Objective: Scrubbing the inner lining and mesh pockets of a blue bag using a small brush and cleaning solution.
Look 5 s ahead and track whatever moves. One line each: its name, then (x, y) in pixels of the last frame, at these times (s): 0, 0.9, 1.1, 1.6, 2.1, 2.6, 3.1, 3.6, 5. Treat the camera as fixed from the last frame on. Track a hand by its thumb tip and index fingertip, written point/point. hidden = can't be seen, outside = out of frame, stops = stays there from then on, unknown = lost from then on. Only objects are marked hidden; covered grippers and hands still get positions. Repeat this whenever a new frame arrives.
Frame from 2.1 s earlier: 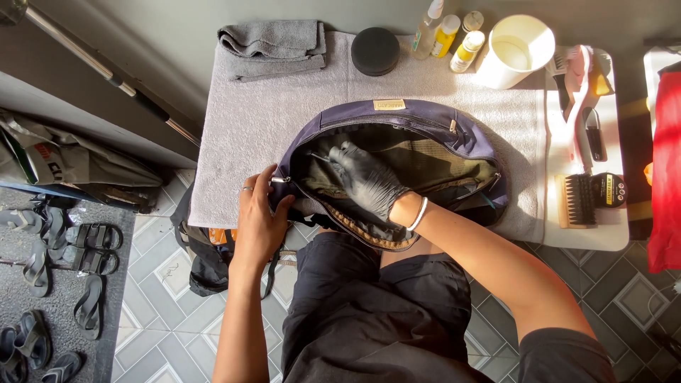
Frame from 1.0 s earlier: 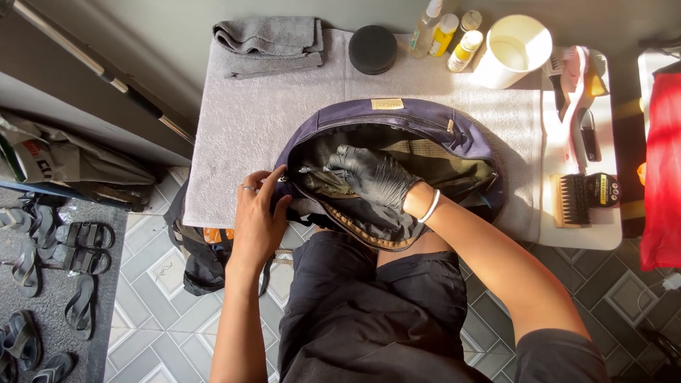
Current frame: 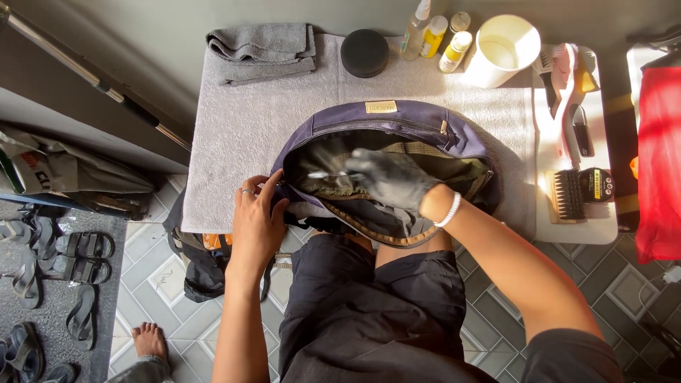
small toothbrush: (339, 174) (347, 169) (383, 183) (348, 157) (375, 174) (375, 149) (412, 183) (399, 158) (524, 61)
left hand: (284, 202)/(279, 173) (284, 201)/(279, 173) (285, 201)/(280, 173) (330, 193)/(330, 187) (347, 187)/(331, 146) (348, 204)/(332, 134) (349, 203)/(333, 132) (350, 201)/(328, 131) (368, 80)/(366, 46)
right hand: (365, 178)/(341, 164) (382, 174)/(357, 160) (411, 191)/(393, 171) (379, 167)/(355, 149) (408, 180)/(387, 171) (393, 158)/(378, 146) (424, 188)/(405, 176) (418, 170)/(407, 157) (415, 162)/(415, 157)

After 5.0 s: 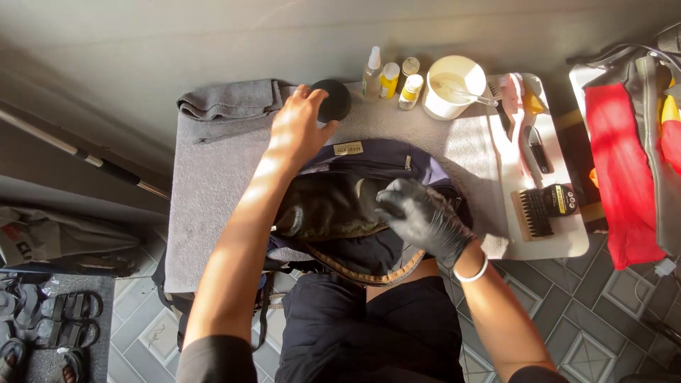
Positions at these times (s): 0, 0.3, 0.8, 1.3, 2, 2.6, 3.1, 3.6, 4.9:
round black sponge pad: (331, 99) (327, 90) (345, 231) (284, 208) (290, 218) (330, 212) (354, 214) (377, 220) (273, 224)
left hand: (331, 127)/(325, 97) (327, 99)/(321, 95) (330, 230)/(330, 214) (257, 223)/(254, 201) (259, 224)/(263, 203) (259, 223)/(263, 203) (260, 223)/(264, 202) (260, 223)/(262, 201) (260, 244)/(266, 242)
right hand: (382, 202)/(382, 197) (381, 227)/(378, 218) (339, 237)/(337, 217) (279, 208)/(281, 205) (281, 229)/(281, 226) (353, 227)/(356, 223) (365, 223)/(364, 219) (372, 231)/(366, 226) (280, 231)/(264, 224)

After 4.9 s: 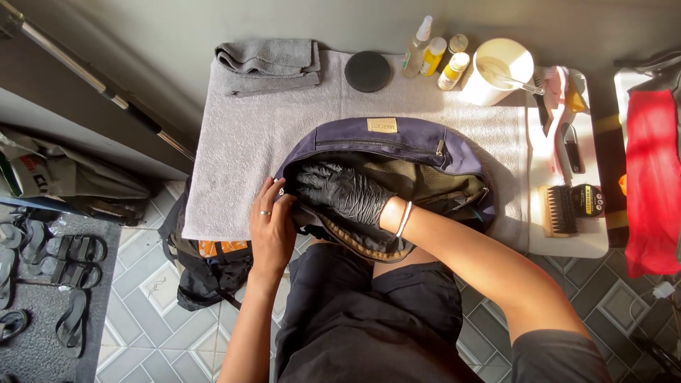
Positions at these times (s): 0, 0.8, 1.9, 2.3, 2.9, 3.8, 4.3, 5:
round black sponge pad: (305, 181) (385, 181) (332, 175) (384, 168) (380, 142) (398, 176) (420, 199) (361, 165)
left hand: (288, 200)/(294, 199) (288, 196)/(292, 197) (294, 164)/(296, 157) (287, 163)/(287, 159) (361, 163)/(361, 159) (364, 187)/(349, 159) (368, 193)/(347, 162) (358, 206)/(341, 156)
right hand: (311, 189)/(295, 181) (380, 202)/(383, 194) (324, 174)/(324, 174) (393, 176)/(382, 170) (379, 144)/(382, 137) (408, 189)/(404, 190) (425, 207)/(417, 211) (356, 169)/(350, 160)

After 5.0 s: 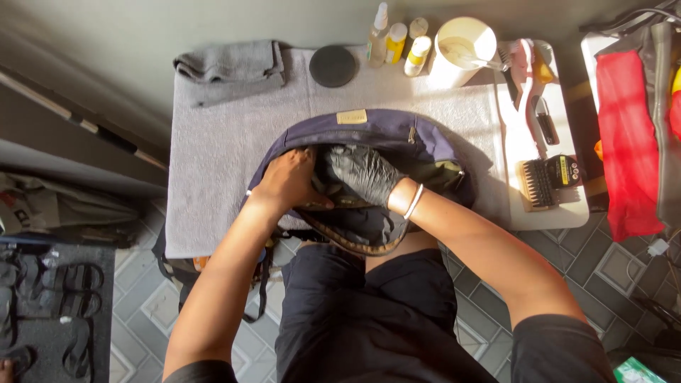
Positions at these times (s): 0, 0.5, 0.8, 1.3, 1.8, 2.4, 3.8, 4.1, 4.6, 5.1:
round black sponge pad: (333, 163) (359, 178) (368, 186) (349, 177) (322, 173) (363, 189) (329, 190) (340, 207) (323, 155) (348, 151)
left hand: (333, 205)/(311, 156) (327, 207)/(312, 169) (328, 209)/(311, 170) (332, 209)/(309, 165) (323, 210)/(293, 175) (323, 208)/(294, 174) (286, 201)/(280, 175) (293, 198)/(283, 181) (313, 192)/(299, 156) (318, 198)/(295, 145)
right hand: (329, 167)/(322, 159) (363, 189)/(363, 188) (377, 198)/(374, 196) (360, 186)/(341, 172) (319, 178)/(315, 175) (368, 199)/(368, 200) (317, 204)/(320, 201) (348, 209)/(341, 210) (320, 165)/(313, 150) (345, 154)/(340, 156)

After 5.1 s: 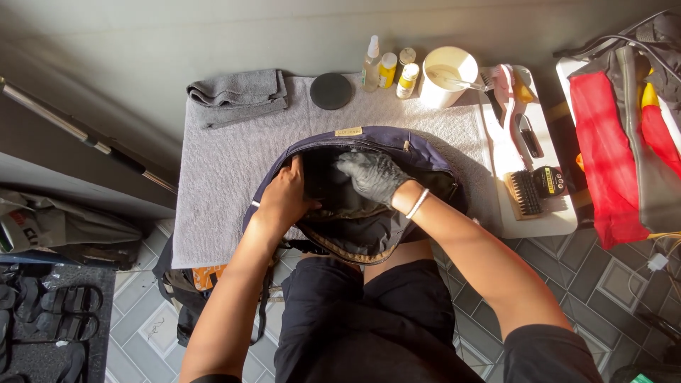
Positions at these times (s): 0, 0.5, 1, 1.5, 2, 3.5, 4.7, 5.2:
round black sponge pad: (346, 165) (357, 162) (361, 151) (378, 192) (370, 151) (344, 160) (327, 164) (326, 175)
left hand: (318, 210)/(296, 161) (346, 197)/(331, 157) (348, 206)/(339, 160) (348, 205)/(336, 164) (365, 206)/(353, 143) (340, 214)/(312, 162) (309, 213)/(299, 169) (310, 213)/(289, 177)
right hand: (343, 168)/(338, 170) (372, 171)/(361, 157) (353, 160)/(362, 161) (377, 207)/(377, 200) (380, 170)/(372, 151) (352, 167)/(344, 163) (332, 170)/(323, 165) (328, 181)/(329, 182)

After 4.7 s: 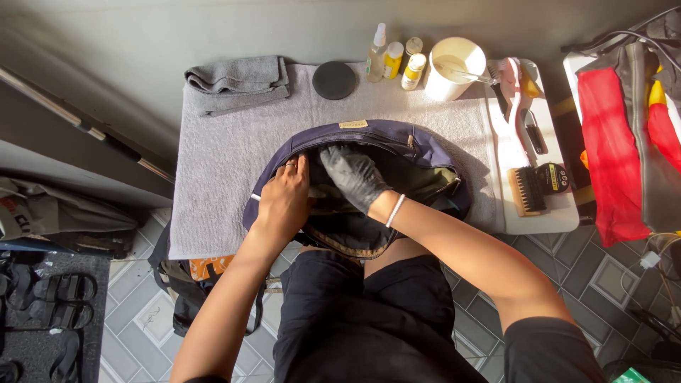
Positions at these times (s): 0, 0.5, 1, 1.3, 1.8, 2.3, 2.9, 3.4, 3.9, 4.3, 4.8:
round black sponge pad: (330, 155) (328, 167) (354, 207) (335, 168) (297, 169) (306, 182) (356, 201) (273, 189) (288, 192) (328, 191) (385, 193)
left hand: (310, 206)/(302, 161) (312, 206)/(291, 168) (315, 204)/(292, 170) (300, 192)/(296, 165) (268, 185)/(266, 171) (265, 181)/(267, 170) (273, 182)/(263, 168) (252, 195)/(251, 182) (257, 195)/(257, 183) stops
right hand: (334, 162)/(326, 156) (331, 173)/(331, 174) (362, 220)/(359, 217) (355, 179)/(345, 168) (290, 172)/(290, 171) (305, 183)/(299, 182) (353, 203)/(343, 192) (279, 191)/(266, 176) (278, 201)/(277, 200) (324, 203)/(314, 201) (391, 199)/(375, 203)

